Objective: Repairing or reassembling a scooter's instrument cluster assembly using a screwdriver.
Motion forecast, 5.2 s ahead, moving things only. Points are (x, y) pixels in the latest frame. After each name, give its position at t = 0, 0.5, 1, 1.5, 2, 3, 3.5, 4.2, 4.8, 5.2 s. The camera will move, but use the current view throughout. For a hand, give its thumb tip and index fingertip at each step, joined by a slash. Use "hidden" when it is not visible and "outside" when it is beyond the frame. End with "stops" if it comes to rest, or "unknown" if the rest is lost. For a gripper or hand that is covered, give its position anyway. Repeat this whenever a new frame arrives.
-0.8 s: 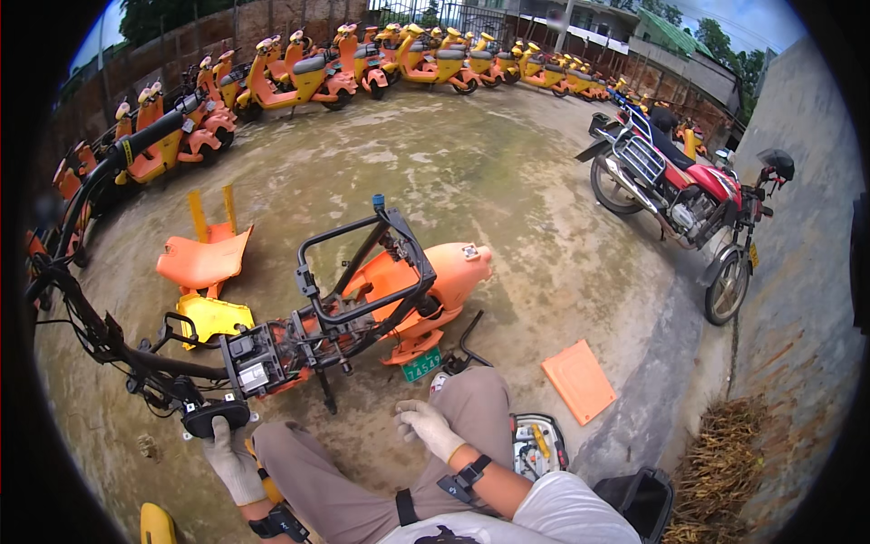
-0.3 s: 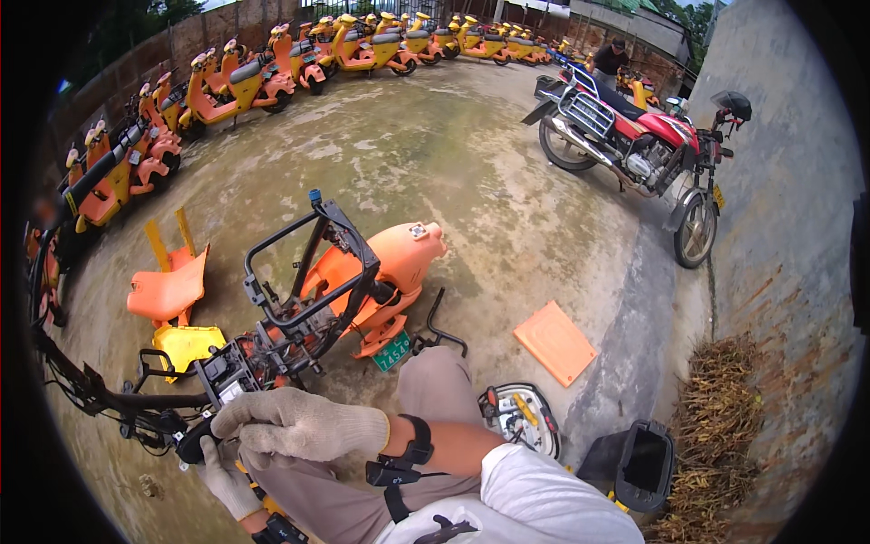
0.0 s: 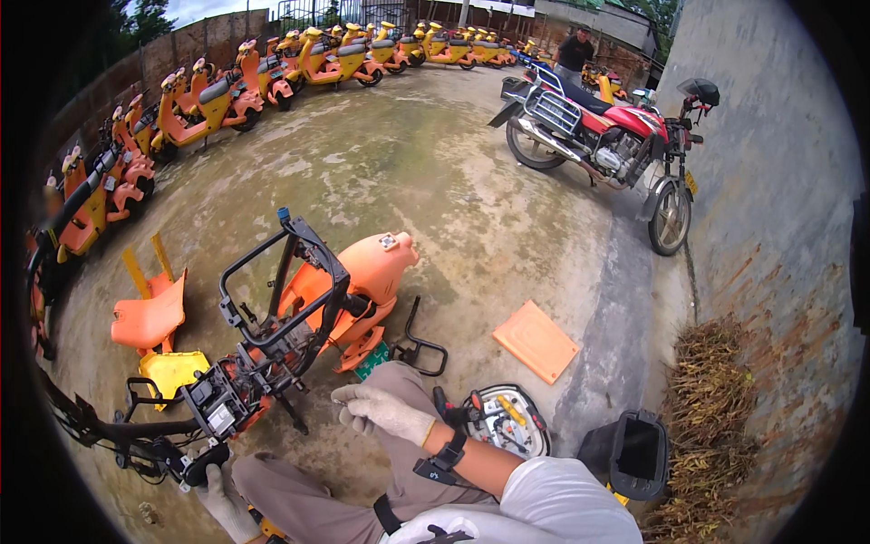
black oval instrument cluster with white bracket: (205, 464) (202, 464) (203, 461) (202, 461) (191, 427) (184, 467) (175, 472) (183, 463) (173, 454) (173, 454)
left hand: (206, 466)/(196, 454) (205, 466)/(188, 451) (213, 464)/(186, 447) (205, 464)/(186, 442) (174, 432)/(179, 413) (198, 460)/(182, 447) (185, 467)/(169, 456) (200, 469)/(185, 464) (223, 488)/(207, 485) (249, 502)/(247, 500)
right hand: (348, 405)/(333, 397) (370, 390)/(356, 382) (383, 388)/(368, 380) (384, 380)/(370, 373) (397, 373)/(383, 362) (510, 391)/(502, 380) (526, 460)/(524, 457) (496, 432)/(490, 433) (497, 434)/(490, 438) (503, 431)/(494, 436)

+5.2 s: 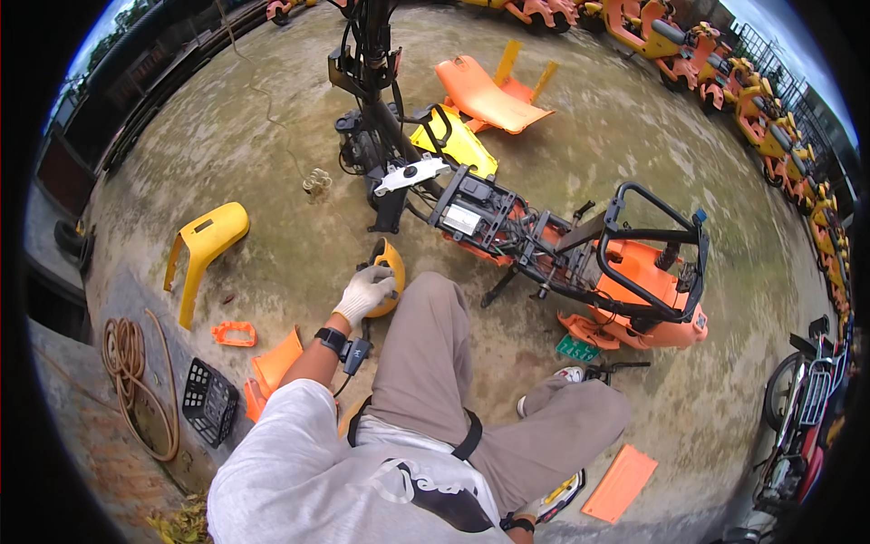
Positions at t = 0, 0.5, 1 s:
left hand: (393, 281)/(391, 275) (362, 305)/(362, 308) (349, 295)/(350, 294)
right hand: (535, 486)/(527, 479) (521, 490)/(523, 482) (504, 501)/(499, 496)

